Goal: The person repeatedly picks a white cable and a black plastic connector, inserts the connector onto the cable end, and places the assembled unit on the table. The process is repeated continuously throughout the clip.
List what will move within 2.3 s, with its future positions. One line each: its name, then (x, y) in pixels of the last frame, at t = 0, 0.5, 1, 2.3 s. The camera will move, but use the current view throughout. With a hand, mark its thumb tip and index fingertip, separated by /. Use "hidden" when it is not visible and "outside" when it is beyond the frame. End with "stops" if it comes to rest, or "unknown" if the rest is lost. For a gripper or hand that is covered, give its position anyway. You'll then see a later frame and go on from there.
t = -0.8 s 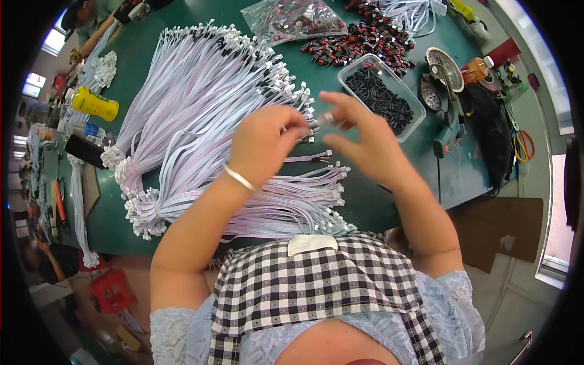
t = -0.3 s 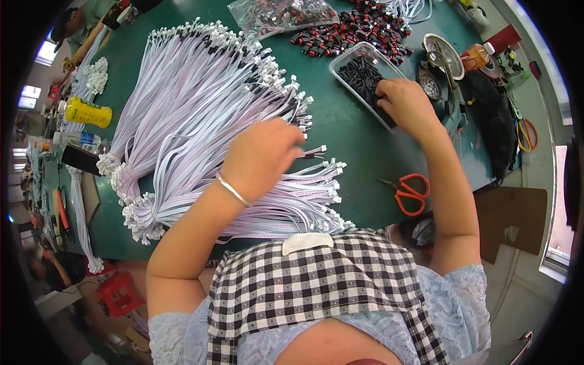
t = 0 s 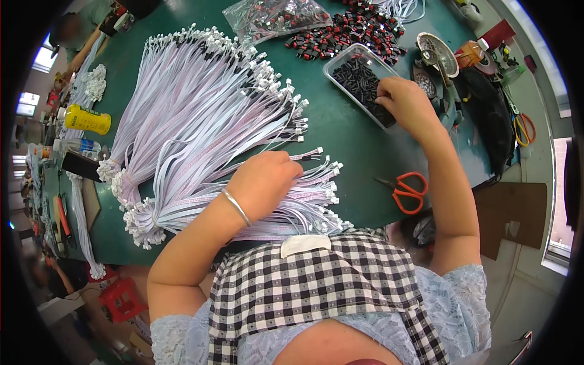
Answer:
white flat cable: (224, 182) (236, 173) (234, 175) (243, 190)
small black plastic connector: hidden (356, 149) (321, 161) hidden
left hand: (290, 180)/(295, 173) (318, 171)/(318, 162) (313, 170)/(311, 167) (318, 171)/(313, 166)
right hand: (383, 98)/(383, 94) (364, 147)/(356, 140) (331, 164)/(322, 159) (339, 164)/(338, 162)

